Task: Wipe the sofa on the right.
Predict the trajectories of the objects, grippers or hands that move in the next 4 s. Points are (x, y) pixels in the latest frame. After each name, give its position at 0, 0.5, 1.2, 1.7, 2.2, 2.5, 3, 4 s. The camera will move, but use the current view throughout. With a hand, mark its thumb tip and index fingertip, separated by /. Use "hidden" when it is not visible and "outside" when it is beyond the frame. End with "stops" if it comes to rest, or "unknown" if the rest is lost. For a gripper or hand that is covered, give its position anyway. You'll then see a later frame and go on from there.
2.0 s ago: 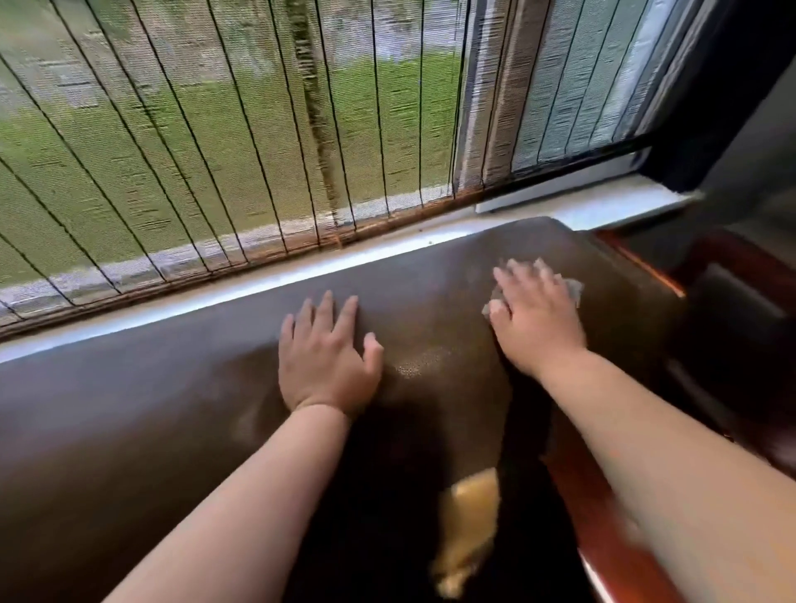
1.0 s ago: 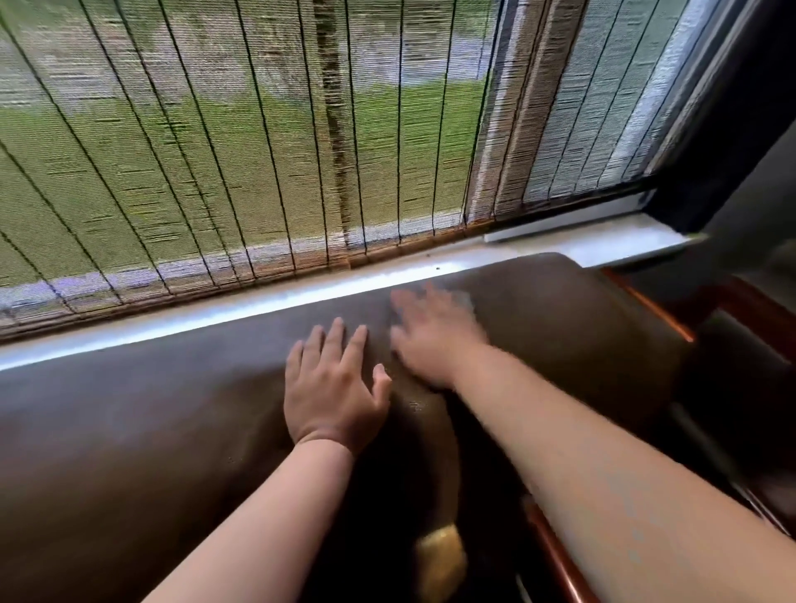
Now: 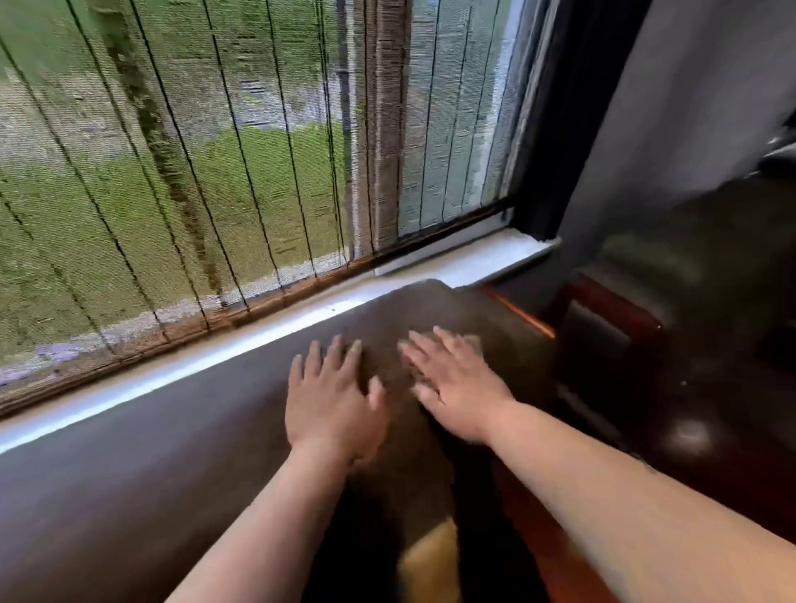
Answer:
small grey cleaning cloth: (450, 351) (451, 364) (453, 385) (435, 450) (466, 461) (513, 410) (506, 460) (465, 444)
left hand: (376, 375)/(356, 341) (373, 381)/(348, 348) (373, 378)/(352, 345) (411, 390)/(394, 350) (469, 405)/(486, 360) (464, 407)/(485, 364) (465, 406)/(485, 362) (462, 400)/(483, 362)
right hand: (414, 384)/(403, 343) (412, 298)/(413, 276) (418, 393)/(440, 356) (396, 462)/(442, 427) (449, 458)/(476, 440) (513, 406)/(533, 402) (489, 460)/(502, 453) (446, 449)/(464, 416)

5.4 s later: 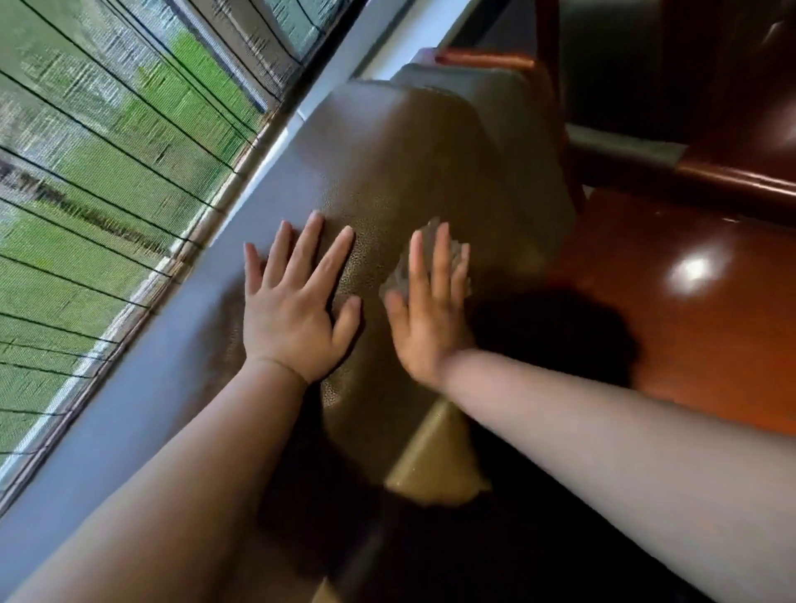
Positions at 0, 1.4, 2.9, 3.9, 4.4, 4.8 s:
small grey cleaning cloth: (427, 264) (454, 328) (412, 381) (341, 427) (326, 535) (353, 487)
left hand: (354, 295)/(344, 230) (369, 304)/(368, 246) (260, 485)/(265, 430) (264, 487)/(241, 425) stops
right hand: (395, 287)/(424, 234) (427, 338)/(467, 306) (384, 383)/(419, 344) (313, 449)/(344, 400) (295, 552)/(328, 504) (329, 511)/(360, 471)

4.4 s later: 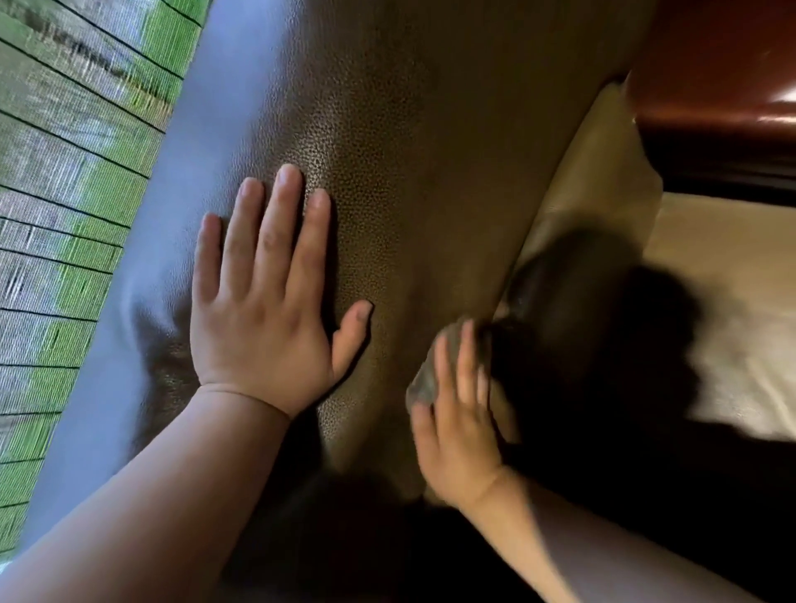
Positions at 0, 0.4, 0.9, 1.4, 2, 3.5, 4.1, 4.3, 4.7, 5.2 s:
small grey cleaning cloth: (445, 367) (464, 314) (376, 367) (318, 461) (395, 430) (468, 499) (575, 379) (518, 330) (527, 299) (558, 223)
left hand: (357, 293)/(305, 192) (355, 290)/(300, 190) (299, 285)/(267, 197) (207, 477)/(156, 400) (217, 476)/(158, 400) (142, 560)/(94, 497) (451, 326)/(460, 244) (477, 291)/(491, 214) (476, 289)/(489, 209) (469, 285)/(480, 207)
right hand: (411, 393)/(438, 332) (439, 348)/(468, 293) (336, 412)/(354, 334) (287, 509)/(268, 450) (362, 446)/(401, 388) (449, 529)/(475, 477) (552, 404)/(569, 350) (490, 364)/(493, 311) (502, 337)/(521, 273) (543, 253)/(557, 203)

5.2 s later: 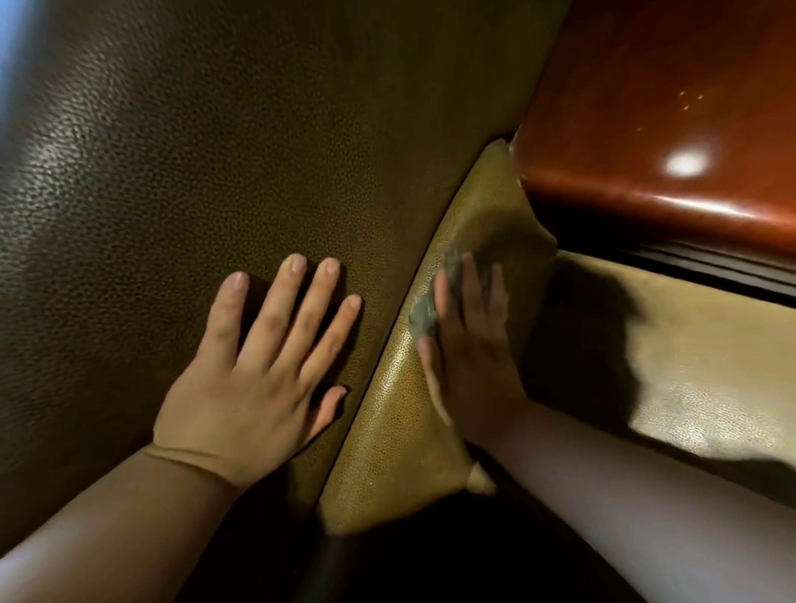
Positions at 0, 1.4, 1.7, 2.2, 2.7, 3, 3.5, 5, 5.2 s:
small grey cleaning cloth: (445, 296) (523, 294) (530, 238) (544, 251) (523, 286) (539, 278) (466, 349) outside (414, 499)
left hand: (333, 375)/(340, 285) (469, 323)/(463, 245) (464, 322)/(461, 247) (461, 322)/(460, 250) (463, 322)/(461, 249) (469, 325)/(463, 252) (324, 539)/(337, 465) (335, 535)/(336, 463) (337, 536)/(352, 476)
right hand: (428, 330)/(446, 272) (519, 304)/(540, 270) (524, 242)/(547, 225) (541, 254)/(564, 240) (510, 302)/(535, 278) (534, 305)/(544, 273) (446, 363)/(476, 316) outside/(367, 564) (404, 522)/(432, 475)

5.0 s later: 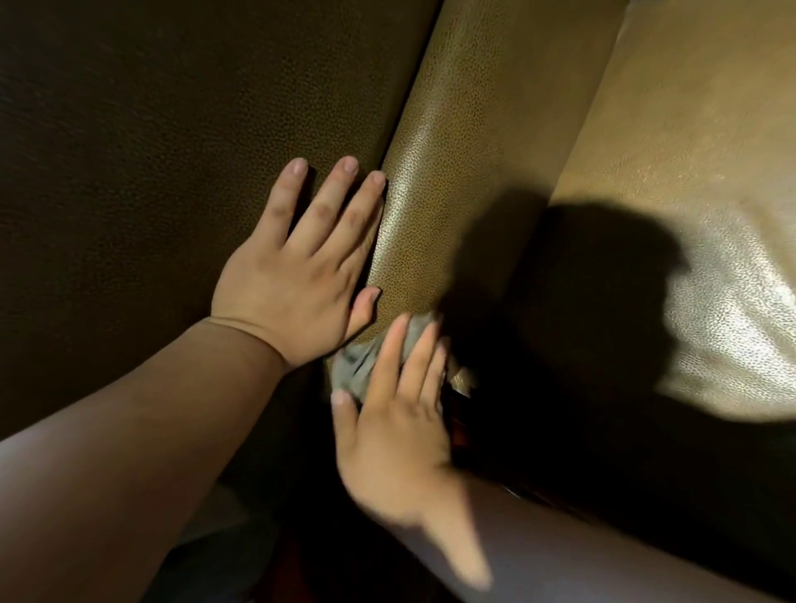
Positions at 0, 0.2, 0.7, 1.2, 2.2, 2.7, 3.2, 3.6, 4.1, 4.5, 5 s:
small grey cleaning cloth: (383, 356) (458, 276) (499, 243) (504, 312) (375, 350) (401, 352) (476, 168) (494, 310) outside hidden hidden
left hand: (376, 274)/(374, 183) (379, 278)/(395, 192) (385, 291)/(394, 196) (385, 293)/(391, 198) (389, 295)/(396, 195) (389, 292)/(394, 193) (386, 295)/(392, 195) (414, 297)/(392, 201) outside unknown
right hand: (346, 381)/(411, 320) (449, 288)/(475, 261) (481, 250)/(530, 208) (481, 338)/(507, 278) (369, 350)/(416, 314) (365, 371)/(427, 309) (445, 193)/(492, 136) (486, 330)/(494, 297) outside unknown

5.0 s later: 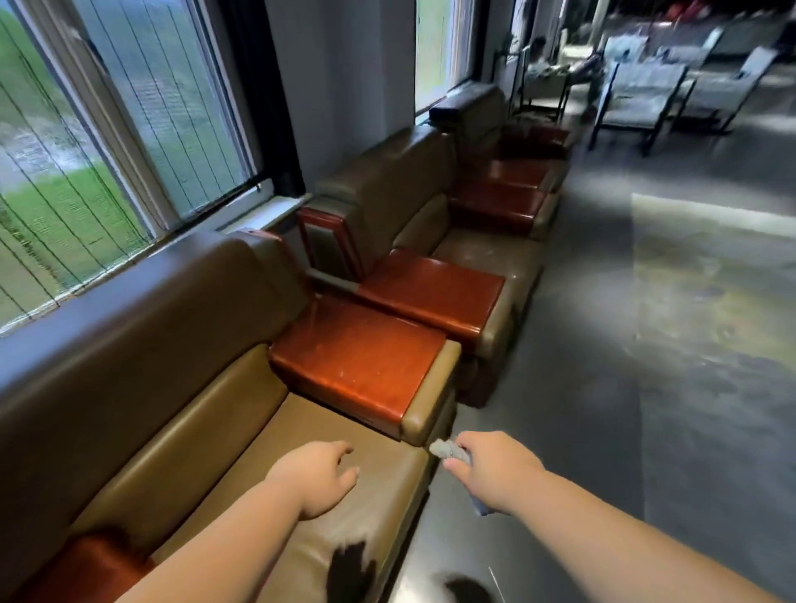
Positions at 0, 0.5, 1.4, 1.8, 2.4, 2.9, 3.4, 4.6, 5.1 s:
small grey cleaning cloth: (458, 463) (586, 363) (583, 285) (603, 264) (575, 235) (543, 242) (501, 282) (495, 285) (490, 278)
left hand: (360, 464)/(352, 440) (502, 363)/(493, 353) (525, 271)/(517, 277) (541, 247)/(535, 252) (516, 241)/(505, 245) (515, 243)/(504, 248) (489, 271)/(472, 268) stops
right hand: (448, 457)/(466, 465) (579, 356)/(599, 366) (575, 277)/(589, 283) (594, 255)/(605, 259) (566, 231)/(574, 232) (533, 237)/(538, 241) (507, 285)/(497, 282) (509, 292)/(495, 293) (501, 285)/(488, 287)

